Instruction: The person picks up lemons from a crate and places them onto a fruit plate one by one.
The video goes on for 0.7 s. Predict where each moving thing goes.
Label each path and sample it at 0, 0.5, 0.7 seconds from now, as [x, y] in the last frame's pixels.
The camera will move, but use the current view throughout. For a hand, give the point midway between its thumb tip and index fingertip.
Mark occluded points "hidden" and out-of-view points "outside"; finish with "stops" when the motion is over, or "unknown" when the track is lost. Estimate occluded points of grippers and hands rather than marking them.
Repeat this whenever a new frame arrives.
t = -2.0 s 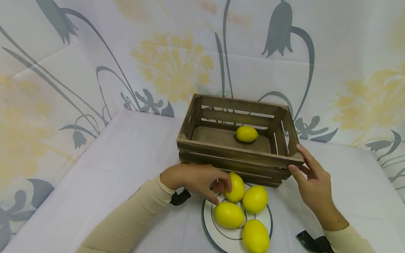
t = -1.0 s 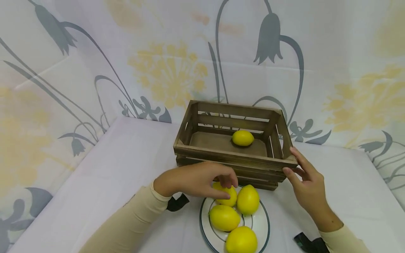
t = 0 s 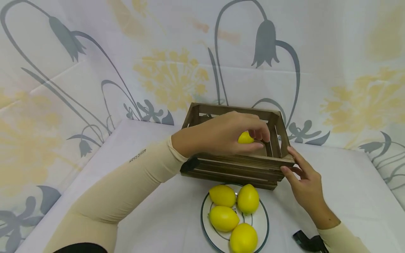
left hand: [264, 145] [265, 125] [264, 125]

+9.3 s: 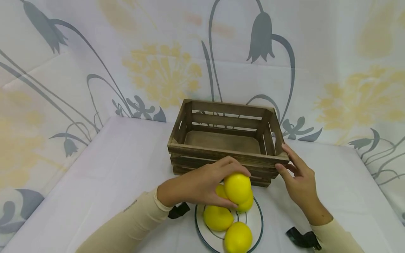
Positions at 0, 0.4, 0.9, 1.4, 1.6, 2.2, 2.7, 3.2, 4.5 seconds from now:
yellow lemon: [237, 188] [240, 194] [240, 197] [239, 198] [238, 199] [235, 204] stops
left hand: [244, 191] [246, 196] [246, 199] [245, 202] [245, 202] [244, 206] [242, 206] stops

